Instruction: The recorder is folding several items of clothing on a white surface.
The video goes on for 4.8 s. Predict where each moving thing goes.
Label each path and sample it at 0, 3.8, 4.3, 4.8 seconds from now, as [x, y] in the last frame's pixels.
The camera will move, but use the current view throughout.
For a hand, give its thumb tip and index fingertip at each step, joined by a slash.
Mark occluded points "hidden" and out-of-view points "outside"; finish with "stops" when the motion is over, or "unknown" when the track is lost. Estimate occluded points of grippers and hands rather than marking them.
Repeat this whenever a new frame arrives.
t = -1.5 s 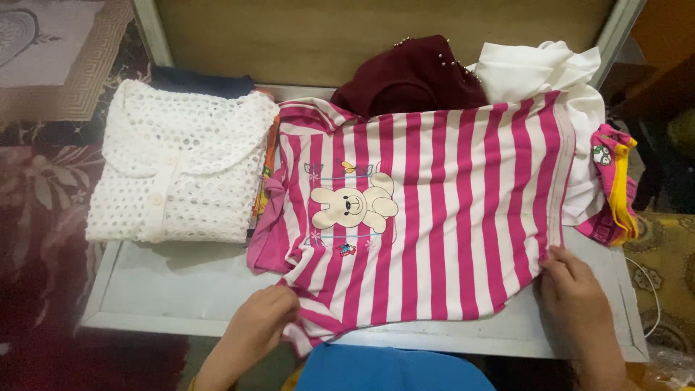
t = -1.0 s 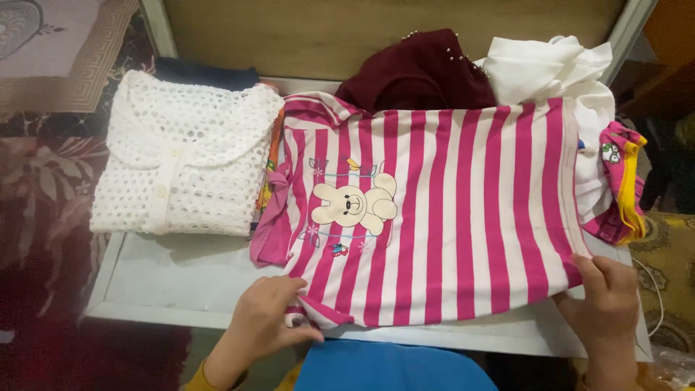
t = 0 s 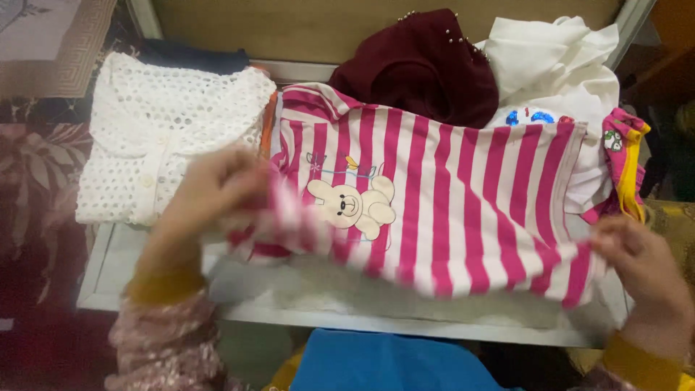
pink and white striped shirt: [424, 204] [432, 194] [434, 234] [435, 226]
left hand: [261, 188]/[261, 172] [233, 211]/[235, 210] [259, 304]/[270, 294] [335, 282]/[335, 243]
right hand: [592, 244]/[590, 238] [666, 294]/[668, 285] [641, 336]/[624, 316] [429, 305]/[422, 274]

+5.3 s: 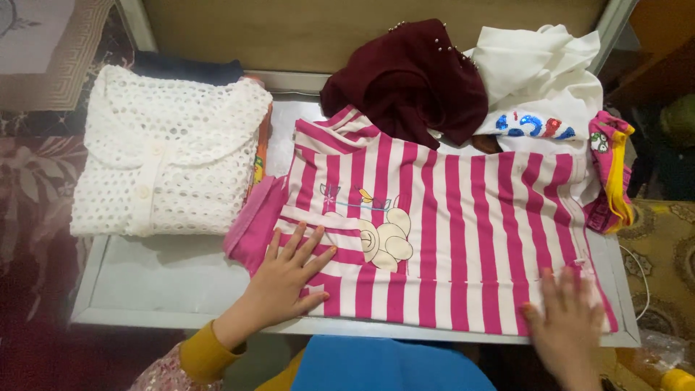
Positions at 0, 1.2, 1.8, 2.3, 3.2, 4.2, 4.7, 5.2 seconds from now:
left hand: [331, 294]/[336, 248] [333, 201]/[333, 178] [327, 179]/[326, 159] [326, 180]/[320, 154] [326, 180]/[321, 154] [326, 179]/[320, 153] [322, 175]/[309, 142] [306, 171]/[315, 148]
right hand: [526, 304]/[549, 268] [523, 236]/[530, 190] [476, 183]/[480, 157] [477, 183]/[479, 156] [478, 183]/[478, 156] [480, 183]/[479, 156] [477, 181]/[484, 152] [498, 173]/[501, 166]

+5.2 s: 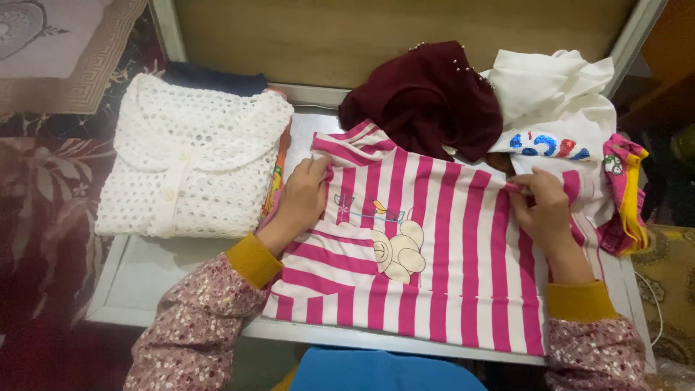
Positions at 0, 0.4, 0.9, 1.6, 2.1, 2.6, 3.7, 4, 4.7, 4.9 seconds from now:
pink and white striped shirt: [432, 250] [432, 250] [433, 249] [433, 241] [434, 270] [438, 273] [436, 274] [441, 259] [435, 251] [435, 249]
left hand: [322, 183]/[331, 161] [312, 189]/[319, 171] [328, 155]/[309, 146] [306, 123]/[314, 101] [287, 206]/[313, 190] [317, 233]/[321, 202] [299, 195]/[306, 185] [270, 191]/[275, 192] [318, 280]/[328, 268] [321, 277]/[325, 268]
right hand: [512, 190]/[515, 184] [555, 183]/[553, 182] [579, 182]/[585, 179] [620, 172]/[623, 165] [615, 252]/[606, 236] [569, 269]/[580, 234] [585, 233]/[596, 228] [641, 205]/[652, 208] [511, 231]/[519, 199] [426, 274]/[412, 246]

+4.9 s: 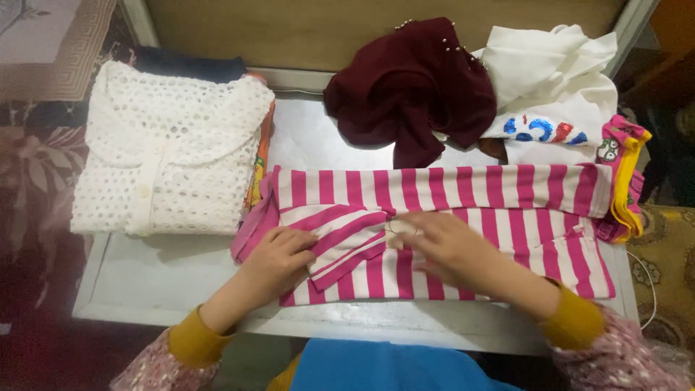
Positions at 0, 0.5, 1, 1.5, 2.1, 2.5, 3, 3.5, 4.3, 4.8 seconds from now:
pink and white striped shirt: [424, 236] [425, 237] [428, 237] [426, 235] [424, 231] [427, 234] [427, 234] [429, 224] [430, 205] [431, 206]
left hand: [309, 268]/[312, 259] [301, 232]/[306, 239] [296, 220]/[317, 205] [328, 215]/[330, 190] [338, 225]/[327, 183] [339, 225]/[328, 183] [290, 194]/[290, 167] [282, 161]/[281, 168] [332, 267]/[343, 228] [332, 256]/[337, 225]
right hand: [414, 263]/[398, 235] [371, 241]/[369, 235] [371, 213]/[367, 199] [353, 242]/[344, 207] [438, 219]/[431, 183] [507, 197]/[503, 168] [572, 170]/[575, 156] [606, 164]/[606, 152] [526, 254]/[540, 218] [576, 236]/[590, 232]

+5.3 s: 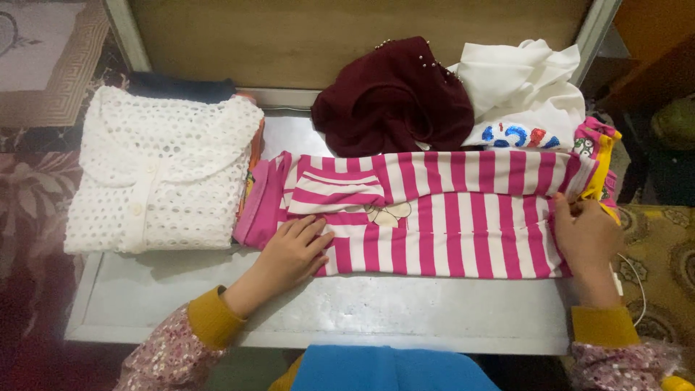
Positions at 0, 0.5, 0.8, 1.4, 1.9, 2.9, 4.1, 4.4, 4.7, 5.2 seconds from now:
pink and white striped shirt: [421, 215] [419, 216] [420, 215] [420, 216] [417, 211] [353, 212] [349, 212] [347, 214] stops
left hand: [326, 256]/[332, 234] [328, 254]/[331, 234] [328, 255]/[333, 234] [327, 256]/[333, 235] [321, 216]/[330, 214] [299, 181]/[288, 151] [306, 259]/[306, 258] [279, 267]/[283, 263] [310, 265]/[299, 254] [342, 209]/[323, 168]
right hand: [557, 195]/[572, 214] [564, 188]/[573, 207] [562, 190]/[574, 208] [561, 193]/[574, 197] [544, 162]/[556, 148] [401, 159]/[404, 154] [426, 266]/[430, 262] [428, 275]/[423, 273] [397, 246]/[396, 229] [351, 230]/[345, 192]

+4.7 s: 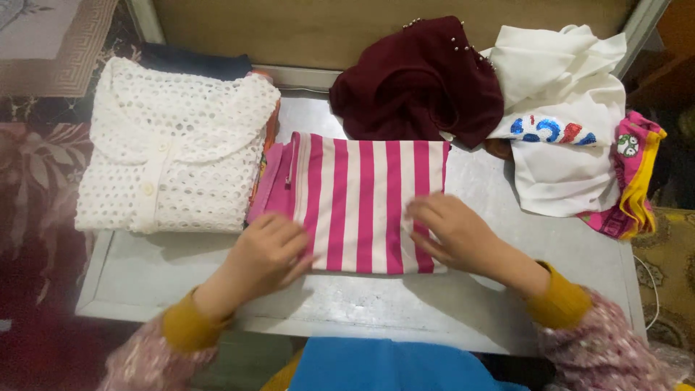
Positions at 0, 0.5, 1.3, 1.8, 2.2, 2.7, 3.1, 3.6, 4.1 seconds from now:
left hand: [318, 256]/[308, 243] [351, 199]/[333, 157] [357, 208]/[349, 166] [356, 206]/[344, 163] [361, 221]/[350, 172] [367, 240]/[361, 188] [365, 238]/[361, 189] [361, 241]/[370, 202] [343, 249]/[346, 205]
right hand: [408, 239]/[407, 221] [360, 221]/[356, 181] [366, 232]/[359, 191] [398, 239]/[405, 189] [402, 239]/[407, 191] [398, 255]/[393, 211] [400, 256]/[400, 207] [375, 282]/[360, 237] [409, 264]/[394, 222]

